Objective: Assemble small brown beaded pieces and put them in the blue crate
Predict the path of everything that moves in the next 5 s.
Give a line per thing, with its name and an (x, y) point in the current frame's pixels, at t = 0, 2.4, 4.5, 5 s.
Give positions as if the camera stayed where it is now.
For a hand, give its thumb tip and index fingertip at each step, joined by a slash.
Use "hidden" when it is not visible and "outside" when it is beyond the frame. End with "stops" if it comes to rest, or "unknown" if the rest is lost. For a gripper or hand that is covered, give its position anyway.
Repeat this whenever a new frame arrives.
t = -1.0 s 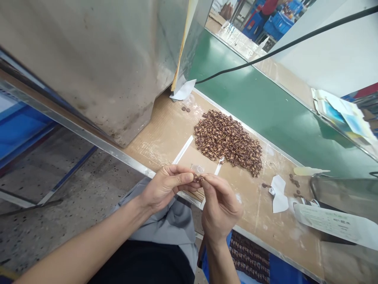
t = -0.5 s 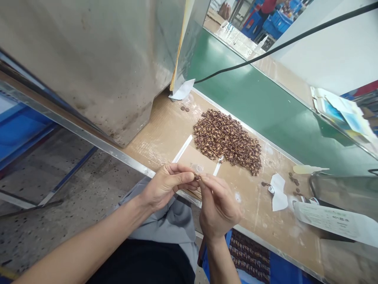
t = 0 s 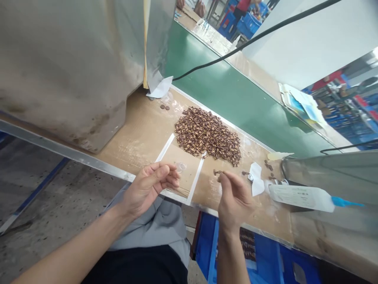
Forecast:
left hand: (171, 166)/(177, 170) (171, 164)/(171, 162) outside (175, 190)/(170, 186)
right hand: (222, 175)/(222, 173) (237, 250)/(243, 258) unknown

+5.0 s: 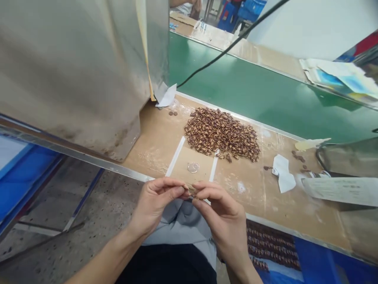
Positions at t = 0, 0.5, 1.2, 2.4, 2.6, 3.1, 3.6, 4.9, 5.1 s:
small brown beaded piece: (193, 192) (193, 185) (218, 176) (194, 168) (194, 169) (193, 167) (195, 167) (202, 178) (199, 179)
small brown round cap: (185, 189) hidden hidden (169, 167) (170, 167) (170, 167) (170, 166) (190, 183) (190, 183)
left hand: (189, 187)/(185, 185) (191, 186)/(189, 182) (178, 174)/(180, 167) (169, 169)/(172, 163) (169, 168)/(171, 163) (169, 168)/(172, 163) (169, 168)/(172, 163) (188, 182)/(189, 182) (188, 182)/(189, 181)
right hand: (195, 199)/(197, 201) (196, 201)/(190, 197) (223, 178)/(221, 177) (199, 168)/(195, 168) (199, 169)/(195, 169) (200, 166)/(195, 167) (200, 167)/(198, 166) (205, 178)/(204, 176) (202, 179)/(202, 177)

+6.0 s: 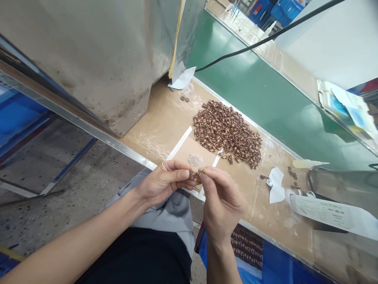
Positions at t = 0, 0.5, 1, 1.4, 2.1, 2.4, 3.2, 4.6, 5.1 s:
small brown beaded piece: (198, 174) (197, 172) (197, 173) (205, 174) (252, 186) (252, 185) (237, 221) (284, 259) hidden
small brown round cap: (192, 175) (194, 173) (195, 173) (202, 175) (251, 186) (252, 185) (233, 219) hidden hidden
left hand: (192, 173)/(191, 172) (194, 172)/(192, 170) (196, 172)/(193, 170) (196, 168)/(198, 167) (195, 162)/(196, 167) (199, 164)/(198, 166) (227, 220)/(229, 231) (213, 213)/(209, 215) (207, 215)/(203, 213)
right hand: (202, 175)/(202, 173) (203, 175)/(203, 174) (202, 177)/(200, 175) (210, 176)/(209, 175) (257, 189)/(254, 185) (259, 189)/(255, 185) (242, 223)/(253, 227) (284, 261)/(277, 256) (239, 254)/(244, 256)

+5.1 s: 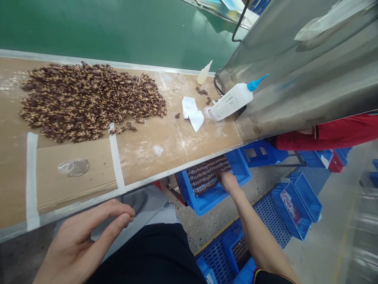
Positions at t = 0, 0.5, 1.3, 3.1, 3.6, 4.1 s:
left hand: (124, 218)/(126, 216) (128, 218)/(128, 220) (116, 214)/(121, 223) unknown
right hand: (215, 180)/(218, 177) (215, 181)/(218, 178) (219, 181)/(221, 182) (134, 131)/(138, 129) (136, 139)/(144, 133) (134, 146)/(144, 136)

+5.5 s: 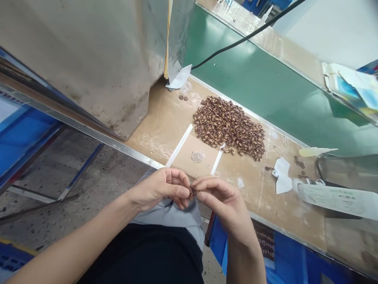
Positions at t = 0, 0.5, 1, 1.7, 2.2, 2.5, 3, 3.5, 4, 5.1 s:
small brown beaded piece: (194, 191) (229, 160) (200, 157) (199, 157) (199, 156) (199, 156) (205, 157) (206, 158) (212, 166) (200, 175)
small brown round cap: (191, 192) (181, 150) (178, 152) (178, 152) (178, 152) (178, 152) (178, 152) (179, 153) (188, 168) (192, 177)
left hand: (193, 194)/(188, 190) (180, 151)/(183, 146) (178, 153)/(181, 149) (177, 153)/(181, 148) (177, 152)/(181, 149) (178, 152)/(181, 149) (179, 152)/(183, 149) (179, 152)/(182, 149) (187, 166)/(189, 164) (192, 175)/(191, 174)
right hand: (199, 192)/(199, 192) (230, 163)/(232, 160) (205, 157)/(202, 157) (205, 158)/(201, 158) (204, 156)/(201, 156) (205, 156)/(201, 156) (209, 159)/(208, 158) (211, 160)/(210, 158) (216, 169)/(217, 166) (204, 175)/(204, 173)

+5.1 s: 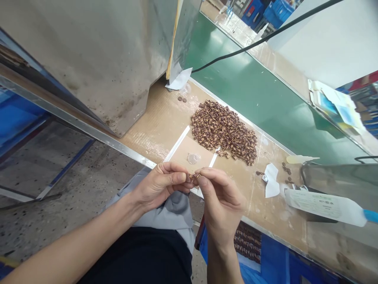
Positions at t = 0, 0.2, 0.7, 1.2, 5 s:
small brown beaded piece: (196, 176) (196, 176) (198, 178) (198, 179) (262, 175)
small brown round cap: (188, 177) (189, 178) (192, 179) (196, 180) (260, 174)
left hand: (188, 176)/(187, 175) (188, 176)/(186, 175) (195, 176)/(190, 174) (200, 177)/(194, 176) (192, 184)/(189, 184)
right hand: (200, 177)/(200, 175) (200, 177)/(200, 176) (202, 180)/(201, 179) (204, 181)/(203, 180) (265, 175)/(264, 172)

